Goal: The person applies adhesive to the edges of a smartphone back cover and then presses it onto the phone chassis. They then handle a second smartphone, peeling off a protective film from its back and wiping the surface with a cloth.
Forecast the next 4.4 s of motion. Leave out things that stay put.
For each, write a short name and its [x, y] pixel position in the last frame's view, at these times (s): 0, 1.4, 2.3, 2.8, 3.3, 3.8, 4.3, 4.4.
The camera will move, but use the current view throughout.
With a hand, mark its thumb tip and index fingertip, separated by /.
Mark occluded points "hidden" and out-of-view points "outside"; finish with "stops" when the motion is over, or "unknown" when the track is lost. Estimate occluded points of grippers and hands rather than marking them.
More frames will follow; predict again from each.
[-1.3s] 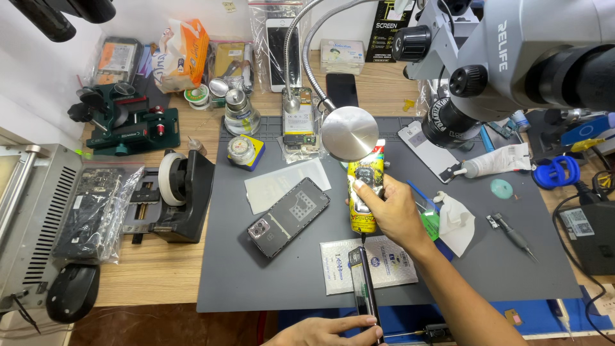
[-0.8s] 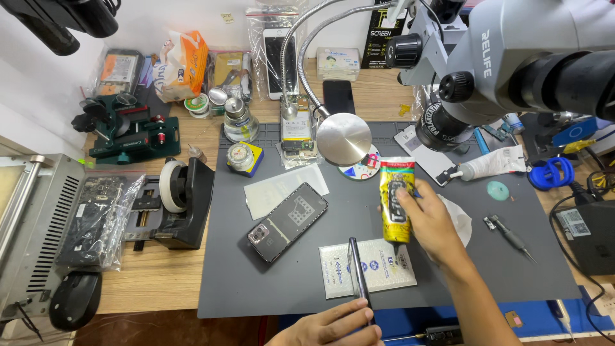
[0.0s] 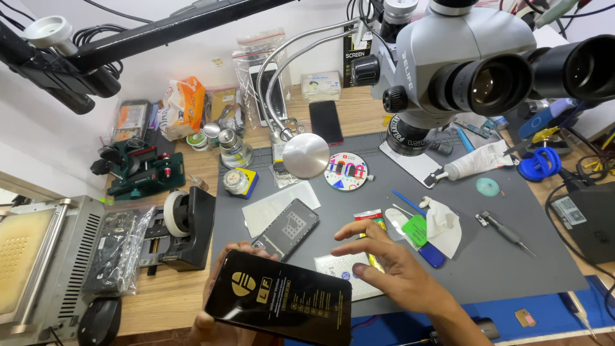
black smartphone with printed screen film: [281, 299] [267, 257] [271, 252] [270, 252] [272, 250] [274, 246] stops
left hand: [198, 318]/[236, 245] [200, 267]/[232, 235] [206, 266]/[235, 237] [207, 264]/[238, 237] [211, 263]/[239, 237] [213, 262]/[237, 236] [218, 262]/[237, 238] [219, 262]/[236, 238]
right hand: [356, 271]/[336, 262] [342, 274]/[325, 247] [339, 273]/[326, 246] [341, 275]/[324, 252] [342, 277]/[326, 255] [345, 277]/[329, 254] stops

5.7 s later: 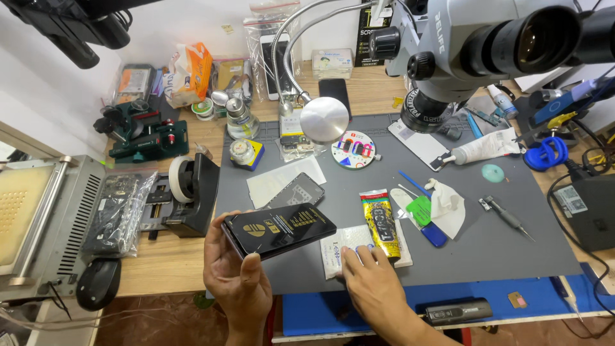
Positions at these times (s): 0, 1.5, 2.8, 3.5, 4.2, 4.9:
yellow adhesive tube: [381, 225] [381, 225] [381, 225] [381, 225] [383, 216] [489, 213]
black smartphone with printed screen film: [279, 230] [333, 248] [342, 244] [346, 239] [308, 231] [299, 230]
left hand: [253, 262]/[226, 222] [347, 274]/[332, 222] [358, 271]/[345, 210] [358, 270]/[343, 221] [321, 250]/[306, 213] [306, 237]/[283, 214]
right hand: [347, 282]/[343, 253] [381, 268]/[385, 209] [347, 269]/[364, 179] [356, 277]/[372, 178] [379, 245]/[395, 207] [487, 233]/[488, 200]

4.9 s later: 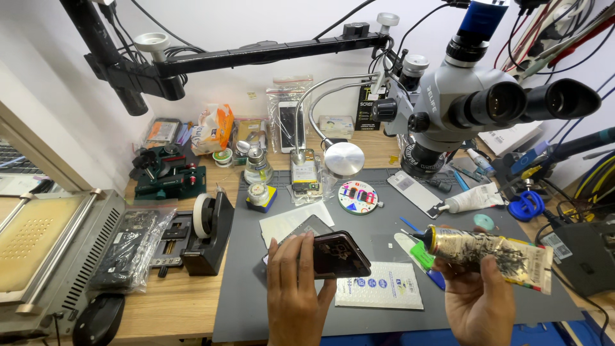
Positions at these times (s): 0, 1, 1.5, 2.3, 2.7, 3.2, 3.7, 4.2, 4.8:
yellow adhesive tube: [488, 256] [493, 292] [497, 293] [499, 301] [520, 304] [490, 306] [505, 313] [514, 314] [502, 329]
black smartphone with printed screen film: [322, 257] [342, 220] [342, 229] [348, 264] [328, 262] [307, 245] [345, 219] [344, 214] [362, 281]
left hand: [328, 265]/[310, 240] [357, 229]/[320, 215] [355, 240]/[319, 222] [363, 272]/[327, 248] [344, 272]/[310, 251] [332, 256]/[283, 239] [362, 226]/[325, 221] [362, 223]/[325, 218] [377, 283]/[357, 275]
right hand: [490, 264]/[486, 237] [483, 286]/[490, 284] [490, 286]/[477, 280] [489, 293]/[481, 288] [519, 301]/[505, 281] [485, 300]/[470, 281] [497, 308]/[477, 283] [506, 306]/[486, 286] [498, 333]/[481, 286]

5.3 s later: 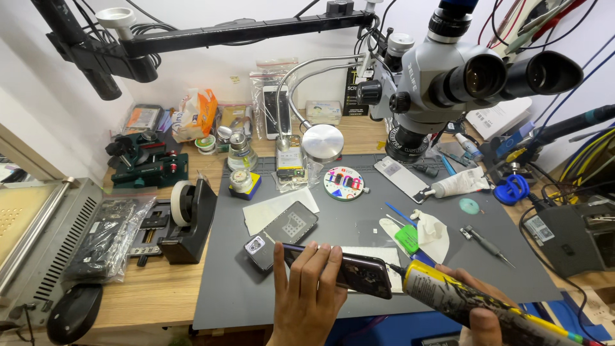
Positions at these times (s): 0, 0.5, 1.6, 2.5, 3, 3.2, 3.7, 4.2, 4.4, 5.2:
yellow adhesive tube: [485, 307] [482, 305] [483, 305] [485, 305] [486, 307] [486, 307] [484, 309] [482, 310] [483, 309] [465, 258]
black smartphone with printed screen film: [334, 270] [336, 273] [336, 274] [334, 275] [334, 276] [335, 275] [336, 278] [336, 277] [336, 276] [319, 264]
left hand: [332, 275]/[338, 255] [337, 277]/[345, 258] [340, 277]/[347, 260] [337, 278]/[346, 259] [336, 281]/[343, 258] [335, 283]/[342, 257] [342, 283]/[341, 257] [342, 282]/[339, 257] [343, 283]/[338, 256] [341, 293]/[307, 252]
right hand: [472, 298]/[440, 277] [466, 297]/[444, 274] [467, 294]/[454, 274] [468, 296]/[455, 274] [472, 298]/[457, 277] [471, 296]/[457, 277] [468, 298]/[453, 277] [467, 299]/[452, 278] [466, 297]/[452, 279] [472, 252]/[458, 241]

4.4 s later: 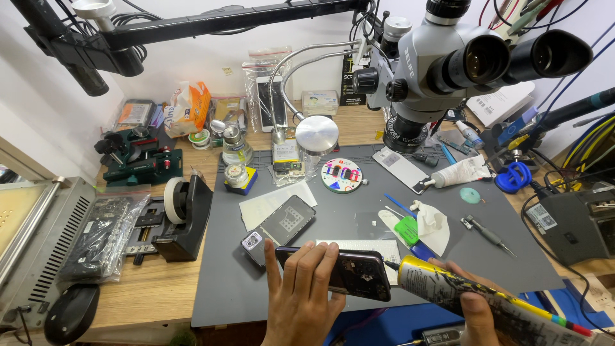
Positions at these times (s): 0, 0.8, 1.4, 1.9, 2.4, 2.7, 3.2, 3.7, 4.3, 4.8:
yellow adhesive tube: [482, 301] [464, 250] [468, 275] [448, 265] [426, 242] [426, 239] [420, 238] [414, 243] stops
black smartphone with printed screen film: [332, 272] [316, 259] [312, 259] [308, 244] [308, 232] [312, 228] [315, 232] [314, 235] stops
left hand: [340, 278]/[334, 251] [338, 288]/[303, 247] [333, 289]/[306, 247] [326, 267]/[294, 232] [327, 249]/[290, 218] [328, 242]/[293, 212] [328, 247]/[293, 217] stops
right hand: [466, 289]/[452, 271] [471, 244]/[458, 232] [449, 267]/[464, 260] [435, 257]/[463, 259] [407, 233]/[408, 229] [406, 227]/[397, 221] [401, 232]/[394, 221] [394, 237]/[389, 223] stops

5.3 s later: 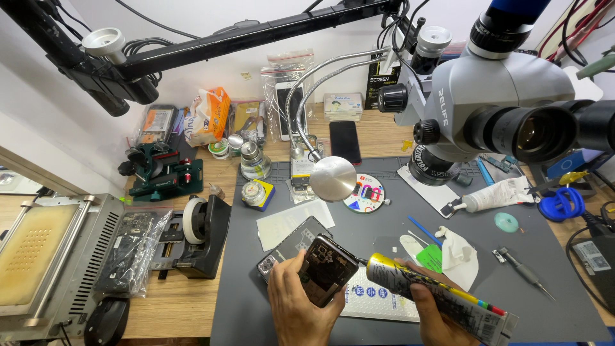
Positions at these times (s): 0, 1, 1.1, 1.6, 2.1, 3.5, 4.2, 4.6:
yellow adhesive tube: [437, 296] [436, 297] [436, 297] [451, 292] [463, 288] [496, 260] [463, 267] [459, 264]
black smartphone with printed screen film: [325, 272] [322, 269] [322, 270] [330, 277] [347, 285] [334, 296] [332, 288] [334, 288]
left hand: [343, 287]/[302, 256] [340, 289]/[300, 254] [341, 289]/[301, 253] [351, 294]/[322, 261] [366, 301]/[344, 269] [345, 338]/[349, 273] [331, 320]/[327, 264] [334, 318]/[328, 264]
right hand: [416, 288]/[410, 270] [414, 288]/[407, 269] [413, 289]/[405, 269] [430, 286]/[422, 269] [441, 280]/[433, 263] [491, 263]/[490, 249] [443, 272]/[444, 274] [438, 271]/[441, 276]

